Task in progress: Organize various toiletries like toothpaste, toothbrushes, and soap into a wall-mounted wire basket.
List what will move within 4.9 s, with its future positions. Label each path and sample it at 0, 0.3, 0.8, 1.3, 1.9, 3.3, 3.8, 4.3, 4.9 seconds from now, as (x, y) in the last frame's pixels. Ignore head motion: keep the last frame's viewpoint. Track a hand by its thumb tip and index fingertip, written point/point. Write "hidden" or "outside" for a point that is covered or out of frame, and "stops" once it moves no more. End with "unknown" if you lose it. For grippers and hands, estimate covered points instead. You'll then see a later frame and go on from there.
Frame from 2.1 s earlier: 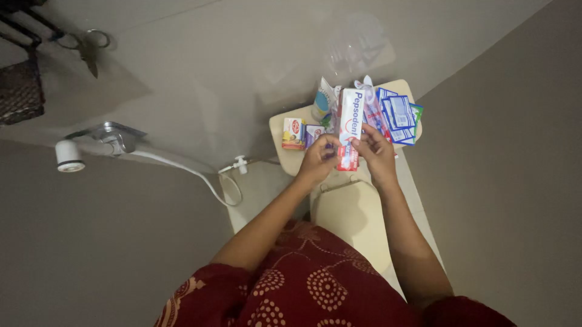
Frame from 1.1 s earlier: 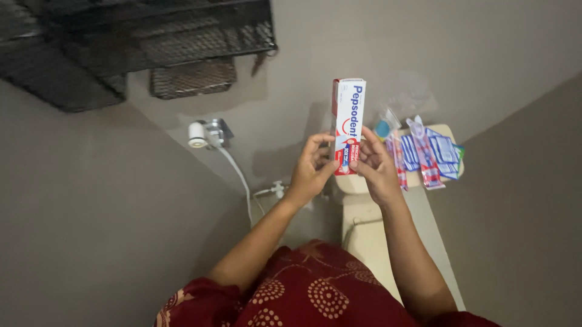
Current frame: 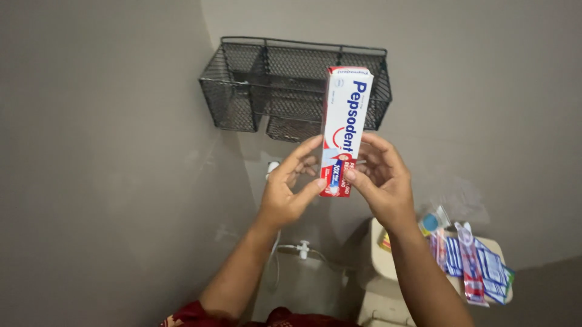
Pepsodent toothpaste box: (345, 131) (318, 105) (274, 53) hidden outside outside outside outside outside
left hand: (323, 181)/(317, 139) (303, 161)/(296, 114) (272, 132)/(262, 78) outside outside outside outside outside outside
right hand: (348, 172)/(359, 135) (327, 149)/(338, 110) (299, 117)/(308, 72) outside outside outside outside outside outside

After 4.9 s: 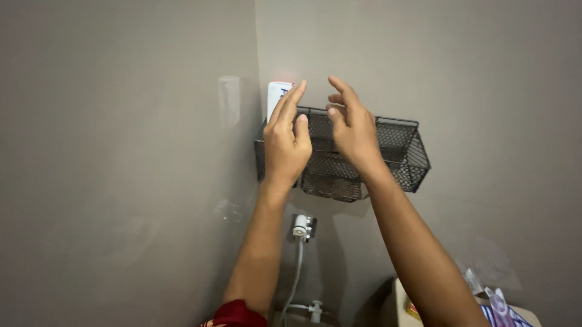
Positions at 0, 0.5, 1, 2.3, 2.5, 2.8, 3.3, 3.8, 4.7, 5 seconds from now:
white and blue face wash tube: outside outside outside outside outside outside outside outside outside (457, 325)
left hand: (300, 117)/(301, 82) (361, 156)/(364, 123) (437, 218)/(452, 188) outside outside outside outside outside outside/(455, 321) outside/(443, 315)
right hand: (332, 109)/(333, 77) (385, 156)/(387, 122) (464, 225)/(472, 190) outside outside outside outside outside outside (468, 322)/(461, 324)

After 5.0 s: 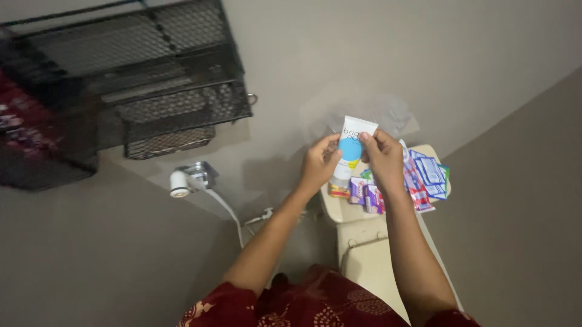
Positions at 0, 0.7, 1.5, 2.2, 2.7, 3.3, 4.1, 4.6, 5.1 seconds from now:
white and blue face wash tube: (352, 148) (307, 164) (179, 212) hidden hidden hidden hidden hidden hidden
left hand: (341, 151)/(342, 136) (310, 160)/(301, 146) (206, 187)/(189, 170) outside unknown
right hand: (362, 134)/(357, 138) (324, 137)/(320, 140) (239, 165)/(230, 148) outside unknown

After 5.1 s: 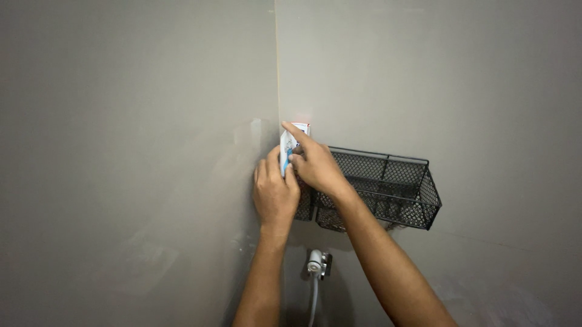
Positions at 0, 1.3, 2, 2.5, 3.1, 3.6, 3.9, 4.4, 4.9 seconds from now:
white and blue face wash tube: (287, 158) (292, 162) (304, 166) stops
left hand: (289, 166)/(278, 147) (283, 173)/(276, 152) (311, 185)/(311, 165) (371, 209)/(372, 191) (501, 299)/(515, 279) outside outside outside outside
right hand: (292, 158)/(286, 121) (301, 164)/(295, 127) (333, 181)/(331, 145) (392, 211)/(391, 177) (526, 309)/(536, 271) outside outside outside outside

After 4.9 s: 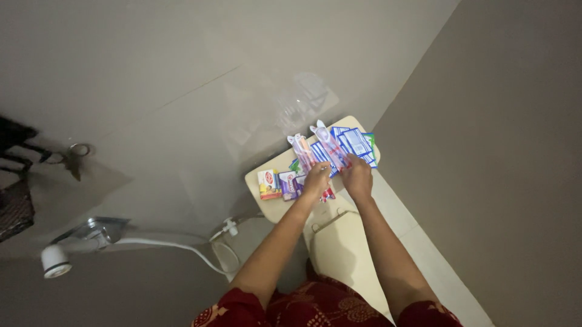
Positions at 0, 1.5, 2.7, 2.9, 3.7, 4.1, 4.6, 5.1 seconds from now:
red Formula toothbrush pack: (331, 147) (290, 169) (168, 249) (170, 237) outside outside outside hidden
left hand: (330, 167)/(332, 163) (305, 150)/(314, 144) (270, 159)/(264, 153) (263, 159)/(250, 147) (275, 167)/(272, 163) (262, 164)/(264, 163) (252, 175)/(253, 175) (210, 185)/(216, 179)
right hand: (343, 168)/(349, 154) (331, 168)/(329, 158) (291, 181)/(287, 175) (294, 175)/(291, 172) (303, 158)/(298, 148) (297, 141)/(295, 128) (278, 139)/(274, 141) (232, 163)/(228, 155)

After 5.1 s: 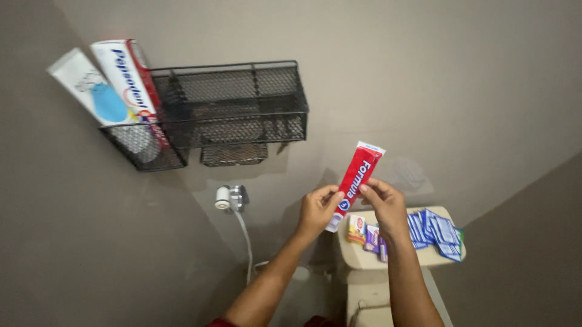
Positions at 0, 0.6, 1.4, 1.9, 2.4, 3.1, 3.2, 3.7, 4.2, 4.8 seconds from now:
red Formula toothbrush pack: (355, 186) (312, 174) (142, 81) outside outside (49, 38) (50, 39) (55, 42) (68, 59) (68, 59)
left hand: (342, 194)/(344, 193) (298, 192)/(296, 185) (133, 121)/(119, 116) (28, 10)/(8, 1) (47, 47)/outside (71, 76)/outside (69, 74)/outside (72, 74)/outside (87, 105)/outside (231, 110)/(200, 71)
right hand: (362, 188)/(360, 182) (323, 176)/(319, 166) (162, 97)/(145, 58) outside (36, 1)/outside (67, 55)/(42, 5) (71, 58)/(48, 10) (97, 64)/(74, 27) (155, 64)/(121, 31) (274, 82)/(256, 45)

